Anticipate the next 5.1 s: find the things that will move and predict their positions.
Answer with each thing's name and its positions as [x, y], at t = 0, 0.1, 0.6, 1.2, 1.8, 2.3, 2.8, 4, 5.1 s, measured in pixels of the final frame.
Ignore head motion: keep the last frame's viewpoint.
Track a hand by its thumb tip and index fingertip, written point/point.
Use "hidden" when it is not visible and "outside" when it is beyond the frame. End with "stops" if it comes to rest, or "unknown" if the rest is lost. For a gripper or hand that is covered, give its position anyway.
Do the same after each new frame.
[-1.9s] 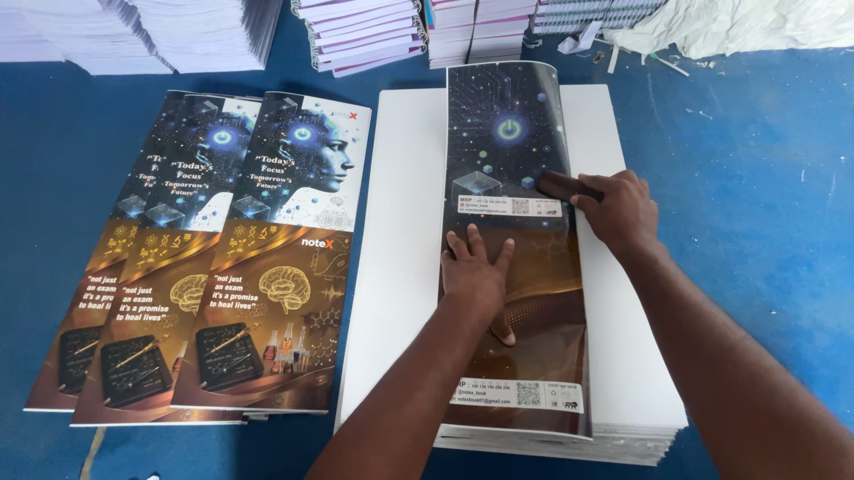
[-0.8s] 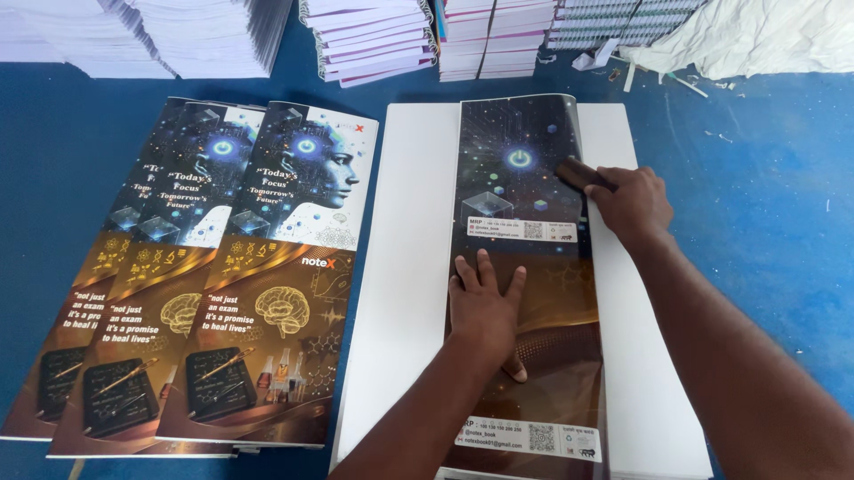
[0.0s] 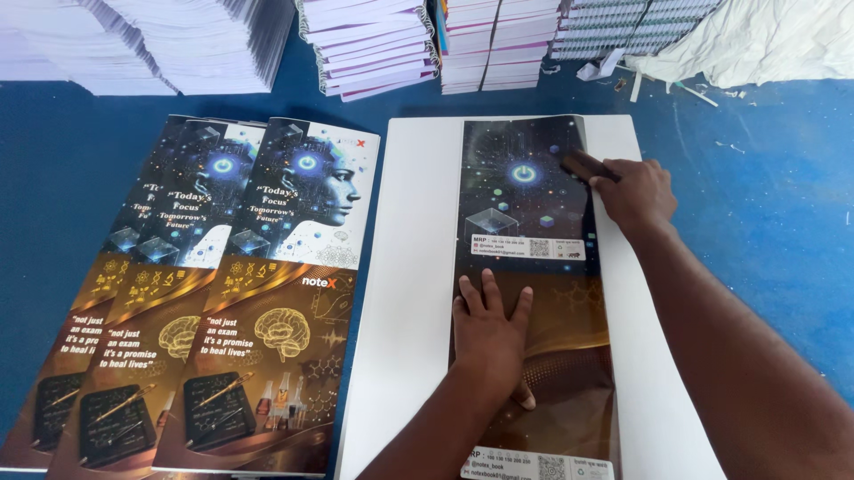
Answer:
dark brown wooden block: [591, 169] [591, 167] [590, 152] [590, 138] [584, 144] [578, 167] [578, 187] [583, 245] [593, 301]
right hand: [594, 180]/[606, 163] [592, 177]/[605, 160] [591, 163]/[605, 148] [587, 148]/[603, 142] [585, 155]/[601, 144] [582, 175]/[592, 159] [582, 195]/[588, 178] [589, 255]/[593, 232] [600, 311]/[596, 283]

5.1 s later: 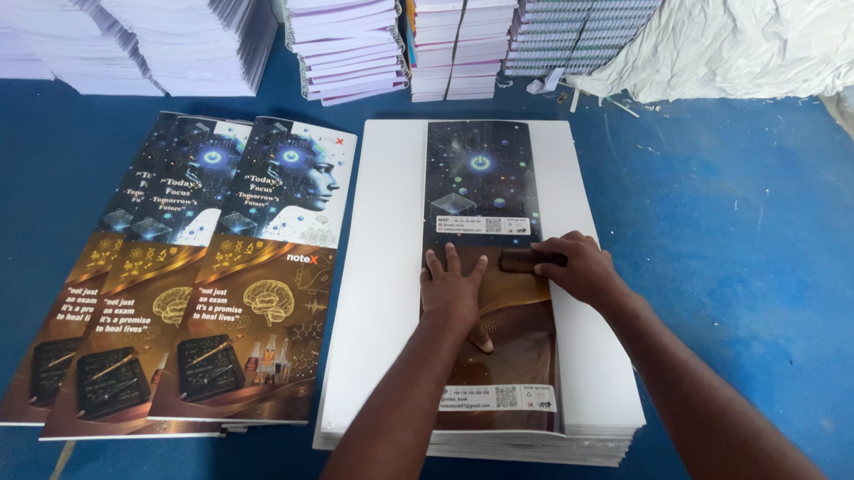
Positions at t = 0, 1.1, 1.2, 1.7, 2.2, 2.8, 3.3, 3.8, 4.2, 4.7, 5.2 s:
dark brown wooden block: [534, 263] [537, 295] [539, 300] [540, 319] [541, 335] [541, 355] [545, 375] [550, 401] [556, 414] [565, 382] [639, 304]
right hand: [539, 269]/[536, 248] [543, 302]/[538, 279] [544, 307]/[538, 284] [547, 327]/[542, 306] [548, 342]/[536, 321] [549, 362]/[532, 339] [555, 384]/[535, 357] [562, 407]/[541, 386] [569, 419]/[547, 402] [575, 383]/[571, 376] [641, 299]/[642, 288]

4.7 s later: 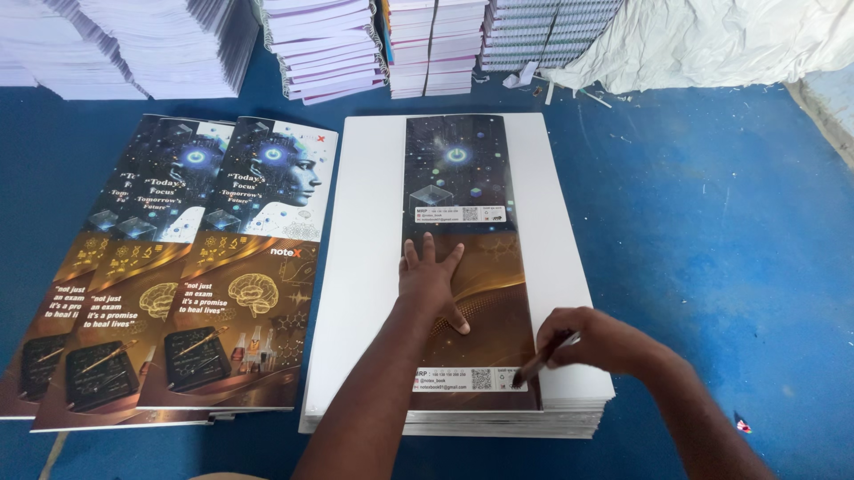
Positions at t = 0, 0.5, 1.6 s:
dark brown wooden block: [540, 360] [611, 285] [604, 288]
right hand: [549, 361]/[545, 355] [613, 279]/[614, 270] [611, 281]/[618, 274]

